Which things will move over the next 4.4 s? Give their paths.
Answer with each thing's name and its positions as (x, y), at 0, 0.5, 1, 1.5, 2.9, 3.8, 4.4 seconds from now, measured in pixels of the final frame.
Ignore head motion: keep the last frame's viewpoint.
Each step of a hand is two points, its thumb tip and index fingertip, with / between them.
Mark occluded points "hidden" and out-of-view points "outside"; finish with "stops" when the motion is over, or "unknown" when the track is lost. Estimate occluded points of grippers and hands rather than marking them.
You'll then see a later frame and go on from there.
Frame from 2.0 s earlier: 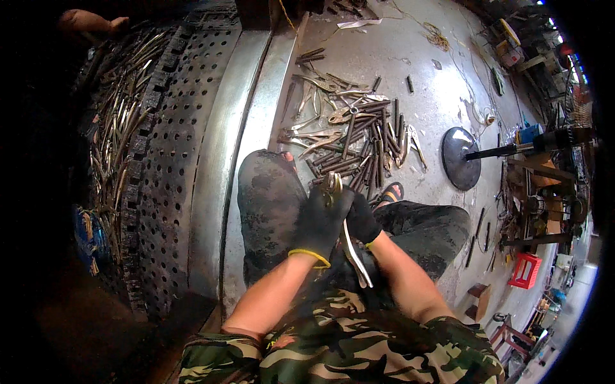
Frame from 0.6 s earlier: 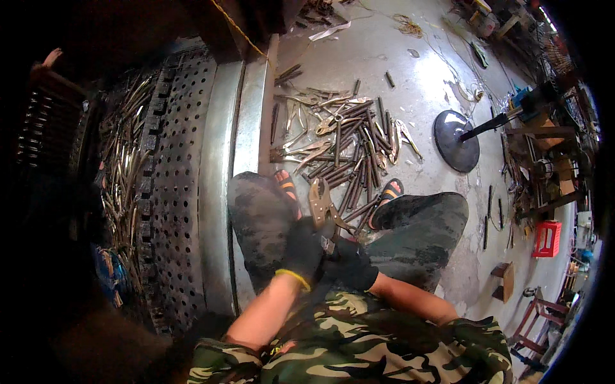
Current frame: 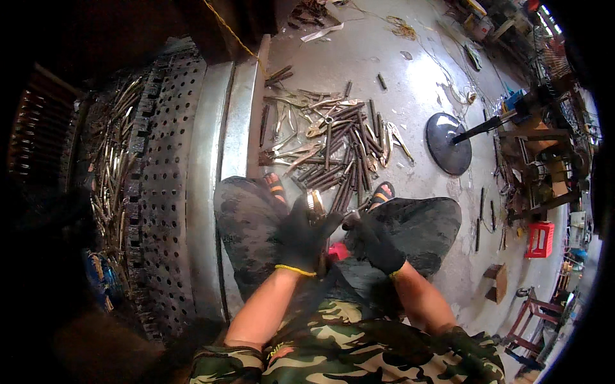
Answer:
silver locking pliers: (318, 219) (322, 215) (322, 215) (323, 215) (293, 192) (119, 238) hidden
flat steel chisel: (352, 218) (337, 202) (338, 199) (337, 201) (398, 171) (408, 141) (414, 120)
left hand: (338, 216)/(318, 205) (341, 214)/(323, 202) (341, 213)/(325, 202) (340, 211)/(322, 205) (285, 177)/(284, 182) (110, 255)/(116, 255) (209, 139)/(206, 133)
right hand: (350, 240)/(345, 230) (341, 214)/(338, 207) (341, 213)/(338, 203) (336, 217)/(329, 206) (390, 182)/(389, 183) (396, 176)/(395, 170) (406, 106)/(401, 110)

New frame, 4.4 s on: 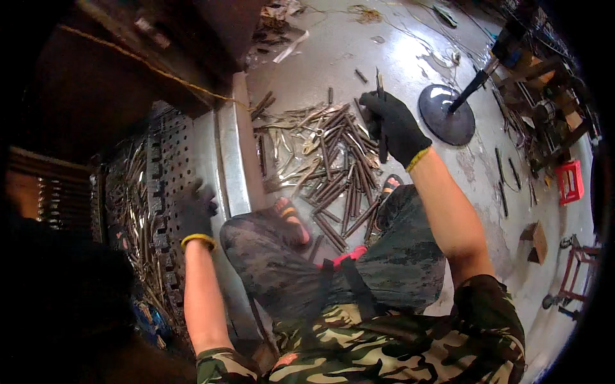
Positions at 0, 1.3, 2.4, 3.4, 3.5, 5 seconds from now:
silver locking pliers: (304, 175) hidden (332, 215) (328, 259) (330, 258) (347, 247)
flat steel chisel: (381, 115) (371, 96) hidden (304, 223) (306, 222) hidden
left hand: (209, 188)/(206, 182) (325, 184)/(327, 188) (340, 243)/(336, 235) (330, 246)/(330, 238) (332, 247)/(331, 238) (333, 237)/(326, 228)
right hand: (368, 104)/(366, 110) (359, 101)/(363, 112) (346, 254)/(343, 240) (316, 239)/(312, 219) (318, 239)/(315, 219) (339, 238)/(329, 225)

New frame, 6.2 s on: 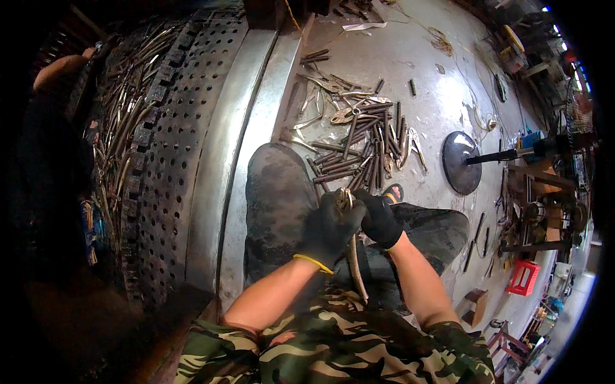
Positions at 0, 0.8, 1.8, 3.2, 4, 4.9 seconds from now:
silver locking pliers: (349, 226) (319, 213) (353, 208) (355, 211) stops
flat steel chisel: hidden (380, 208) hidden hidden hidden (368, 197)
left hand: (360, 217)/(345, 202) (324, 206)/(328, 190) (376, 207)/(353, 194) (376, 215)/(356, 198) (371, 208)/(354, 199) (373, 218)/(359, 203)
right hand: (356, 211)/(351, 196) (383, 230)/(377, 217) (370, 208)/(367, 192) (363, 211)/(357, 198) (367, 217)/(365, 197) (373, 218)/(370, 203)

